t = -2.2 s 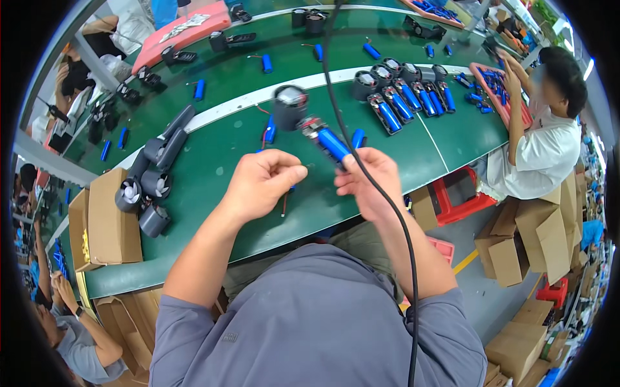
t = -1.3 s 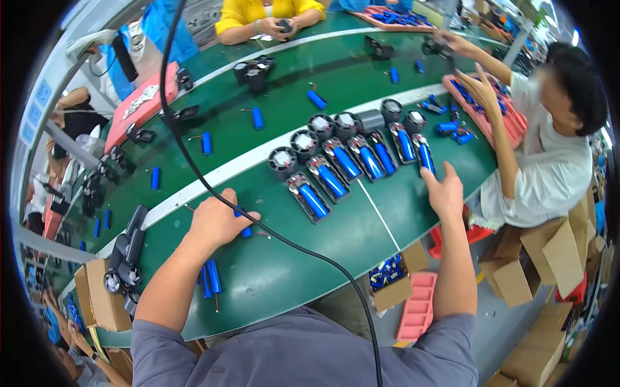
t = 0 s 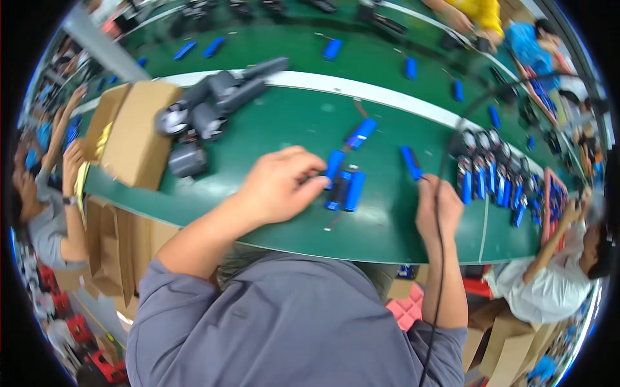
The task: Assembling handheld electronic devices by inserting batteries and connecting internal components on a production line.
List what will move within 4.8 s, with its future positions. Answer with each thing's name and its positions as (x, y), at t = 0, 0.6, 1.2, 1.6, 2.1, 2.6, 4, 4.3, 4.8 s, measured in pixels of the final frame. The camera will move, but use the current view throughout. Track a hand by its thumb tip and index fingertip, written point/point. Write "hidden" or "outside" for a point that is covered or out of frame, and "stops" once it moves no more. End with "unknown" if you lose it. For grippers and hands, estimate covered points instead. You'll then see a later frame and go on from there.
grey handheld fan housing: (244, 77) (270, 78) (359, 142) (332, 135) (313, 147) (303, 144) (302, 118) (311, 132) (321, 142)
blue battery with wire lead: (412, 163) (398, 224) (383, 228) (376, 218) (367, 205) (351, 200) (269, 233) (296, 194) (305, 192)
left hand: (320, 179)/(318, 169) (263, 76)/(268, 70) (329, 154)/(343, 152) (330, 127)/(349, 138) (335, 165)/(336, 150) (331, 165)/(330, 151) (278, 103)/(324, 111) (298, 116)/(334, 130) (311, 124)/(341, 140)
right hand: (423, 183)/(427, 177) (426, 188)/(420, 185) (372, 167)/(365, 169) (336, 193)/(338, 169) (350, 190)/(374, 143) (331, 190)/(339, 177) (301, 192)/(303, 196) (321, 169)/(322, 175) (330, 169)/(329, 175)

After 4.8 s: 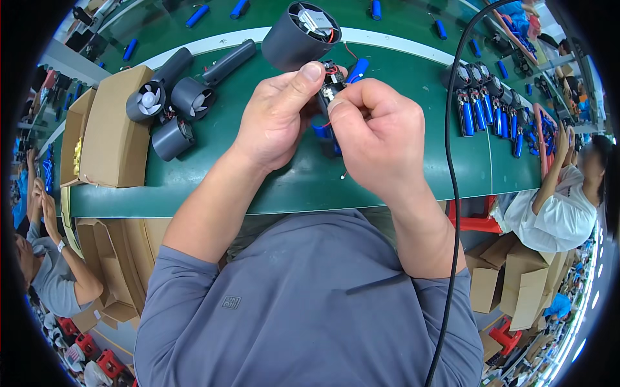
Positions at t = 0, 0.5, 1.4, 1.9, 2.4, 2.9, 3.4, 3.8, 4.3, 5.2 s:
grey handheld fan housing: (325, 77) (327, 75) (284, 56) (313, 75) (311, 75) (322, 81) (304, 80) (316, 79) (435, 79) (434, 86)
grey handheld fan housing: (210, 80) (210, 80) (210, 80) (210, 80) (210, 80) (210, 80) (210, 80) (210, 80) (210, 80) (244, 67)
blue battery with wire lead: (322, 131) (320, 129) (301, 127) (363, 122) (335, 113) (348, 117) (330, 111) (335, 115) (438, 96) (433, 101)
left hand: (313, 57)/(344, 76) (322, 69)/(346, 80) (256, 40)/(296, 42) (328, 83)/(329, 63) (296, 76)/(327, 63) (339, 95)/(342, 70) (327, 97)/(330, 69) (331, 98)/(335, 74) (344, 106)/(345, 95) (254, 48)/(266, 52)
right hand: (341, 105)/(340, 113) (339, 104)/(339, 113) (308, 144)/(310, 135) (375, 136)/(381, 130) (330, 135)/(348, 122) (342, 130)/(352, 120) (332, 131)/(352, 118) (334, 132)/(355, 127) (445, 107)/(453, 110) (306, 89)/(307, 73)

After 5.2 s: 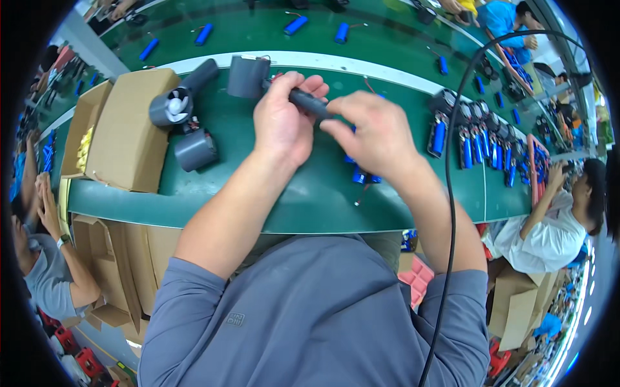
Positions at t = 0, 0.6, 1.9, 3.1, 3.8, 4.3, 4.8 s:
grey handheld fan housing: (276, 89) (330, 104) (323, 102) (327, 93) (333, 98) (333, 101) (283, 81)
blue battery with wire lead: (376, 176) (370, 156) (387, 172) (332, 172) (335, 161) (332, 160) (309, 126)
blue battery with wire lead: (377, 108) (377, 108) (377, 108) (377, 108) (377, 108) (377, 108) (317, 181)
blue battery with wire lead: (299, 233) (299, 233) (299, 233) (299, 233) (299, 233) (299, 233) (310, 210)
blue battery with black pad and wire lead: (359, 173) (359, 173) (359, 173) (359, 173) (359, 173) (359, 173) (318, 197)
left hand: (289, 72)/(298, 77) (353, 123)/(341, 117) (356, 117)/(353, 93) (300, 72)/(349, 82) (316, 75)/(355, 93) (317, 81)/(351, 99) (247, 69)/(291, 66)
right hand: (335, 120)/(336, 104) (366, 164)/(374, 150) (367, 129)/(363, 134) (349, 133)/(350, 138) (345, 121)/(341, 127) (338, 123)/(338, 131) (318, 218)/(321, 182)

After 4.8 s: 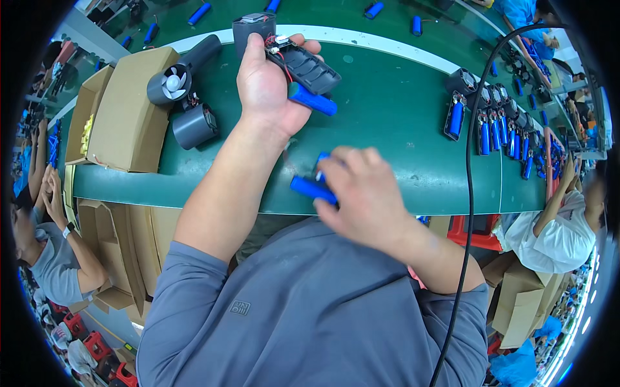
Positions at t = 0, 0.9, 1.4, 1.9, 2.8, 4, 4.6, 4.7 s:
grey handheld fan housing: (286, 54) (307, 57) (323, 58) (343, 58) (348, 72) (344, 67) (361, 72) (361, 71)
blue battery with wire lead: (313, 100) (364, 92) (345, 92) (373, 88) (402, 99) (369, 99) (383, 111) (384, 110)
blue battery with wire lead: (314, 191) (346, 134) stops
left hand: (246, 43)/(295, 38) (329, 45)/(336, 52) (289, 35)/(343, 62) (359, 94)/(370, 61) (369, 97)/(369, 64) (337, 65)/(364, 64) (382, 103)/(374, 60) (380, 102)/(374, 60)
right hand: (323, 200)/(327, 161) (368, 117)/(378, 112) (352, 117)/(363, 116) (376, 112)/(386, 105) (425, 104)/(419, 122) (368, 123)/(382, 125) (386, 134)/(399, 137) (388, 132)/(399, 136)

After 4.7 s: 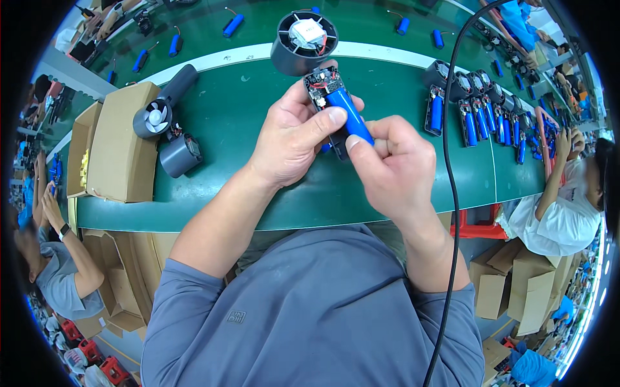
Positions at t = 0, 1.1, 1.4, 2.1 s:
grey handheld fan housing: (323, 83) (318, 79) (302, 81) (310, 85)
blue battery with wire lead: (350, 118) (344, 112) (329, 110) (336, 117)
left hand: (342, 112)/(336, 69) (334, 108)/(339, 74) (318, 96)/(331, 76) (331, 108)/(332, 94)
right hand: (357, 140)/(368, 142) (348, 133)/(360, 128) (339, 139)/(364, 113) (343, 139)/(349, 129)

